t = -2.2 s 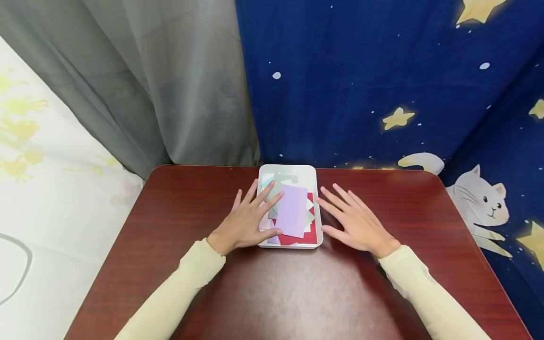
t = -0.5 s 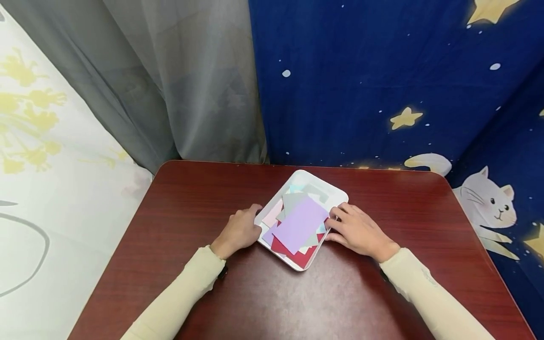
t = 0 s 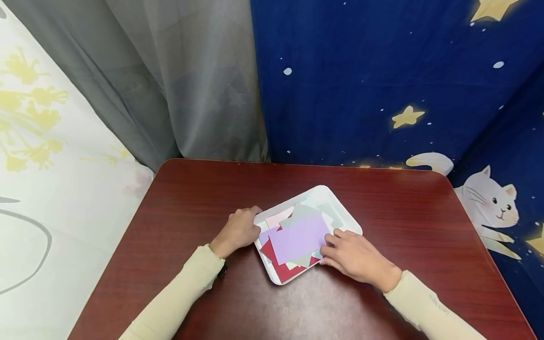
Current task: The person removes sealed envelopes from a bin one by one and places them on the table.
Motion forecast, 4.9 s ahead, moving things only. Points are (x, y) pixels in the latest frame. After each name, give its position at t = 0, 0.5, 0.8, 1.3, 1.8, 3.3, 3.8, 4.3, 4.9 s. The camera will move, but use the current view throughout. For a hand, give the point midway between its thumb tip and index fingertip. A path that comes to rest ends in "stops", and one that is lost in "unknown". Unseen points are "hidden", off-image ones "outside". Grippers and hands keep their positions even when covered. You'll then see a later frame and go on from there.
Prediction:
white plastic tray: (307, 233) (307, 250) (309, 258) stops
lavender envelope: (300, 238) (300, 256) (301, 263) (301, 263) (300, 263) (314, 244) (313, 247) (316, 253) (328, 229)
gray envelope: (304, 236) (304, 251) (304, 257) stops
left hand: (255, 220) (255, 221) (259, 222) (258, 222) (254, 234) stops
right hand: (320, 261) (310, 289) (306, 299) (307, 280) (302, 272) (313, 254) (313, 258) (316, 265) (332, 240)

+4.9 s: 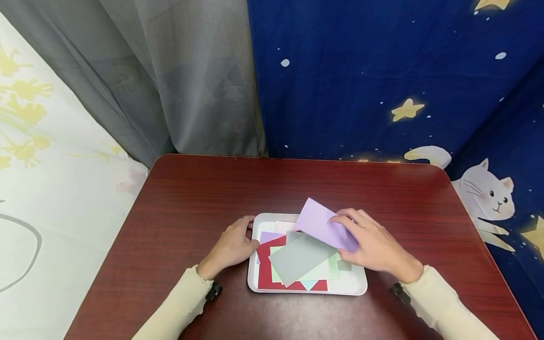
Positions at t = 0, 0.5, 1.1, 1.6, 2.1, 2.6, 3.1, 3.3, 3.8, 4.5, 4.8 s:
lavender envelope: (327, 226) (350, 200) (363, 197) stops
right hand: (331, 236) (349, 211) (358, 200) (353, 198) (351, 196) (349, 199) (327, 220) (316, 231) (303, 257) stops

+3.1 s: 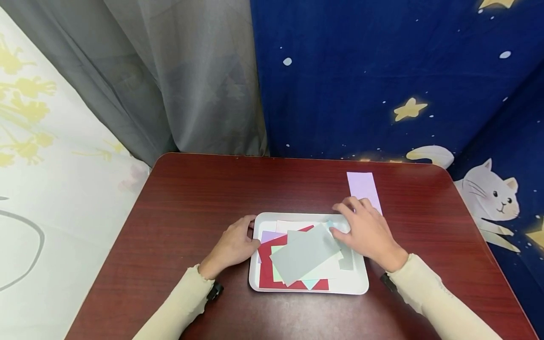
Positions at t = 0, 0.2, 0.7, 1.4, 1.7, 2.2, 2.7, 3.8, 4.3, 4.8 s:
gray envelope: (306, 254) (306, 254) (305, 254) (306, 257) (305, 255) (306, 249) (317, 231) (351, 197) (374, 190) (392, 189)
right hand: (329, 219) (318, 230) (304, 257) (304, 260) (303, 259) (305, 254) (315, 238) (349, 207) (368, 199) (384, 196)

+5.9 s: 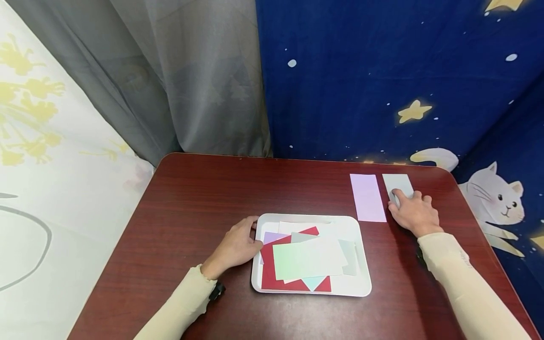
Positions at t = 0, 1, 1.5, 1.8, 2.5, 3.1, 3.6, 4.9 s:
light green envelope: (308, 260) (308, 260) (308, 260) (308, 260) (308, 260) (307, 259) (307, 257) (333, 220)
right hand: (390, 198) (358, 204) (331, 217) (316, 228) (298, 266) (300, 267) (300, 264) (331, 227)

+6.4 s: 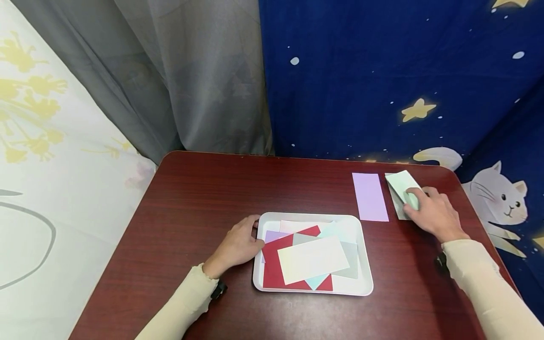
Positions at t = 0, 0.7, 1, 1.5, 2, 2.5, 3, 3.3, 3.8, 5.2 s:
light green envelope: (410, 192) (437, 194) (440, 197) stops
right hand: (404, 198) (431, 199) (432, 200) (433, 201) (423, 200) (386, 205) (351, 214) (335, 224) (309, 251) (307, 269)

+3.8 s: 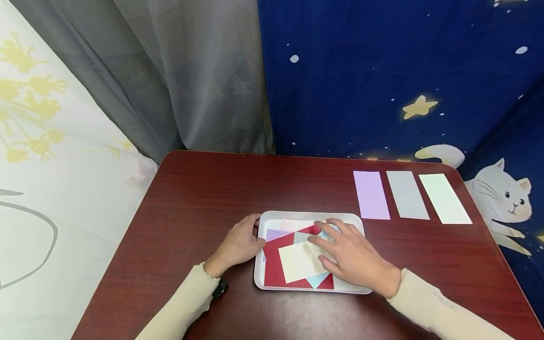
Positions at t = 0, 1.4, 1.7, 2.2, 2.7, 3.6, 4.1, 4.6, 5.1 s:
cream envelope: (314, 258) (315, 259) (318, 256) (329, 251) (350, 245) (394, 258) (387, 259) stops
right hand: (310, 250) (308, 268) (312, 265) (326, 258) (348, 256) (383, 258) (373, 258) (372, 259) (372, 250)

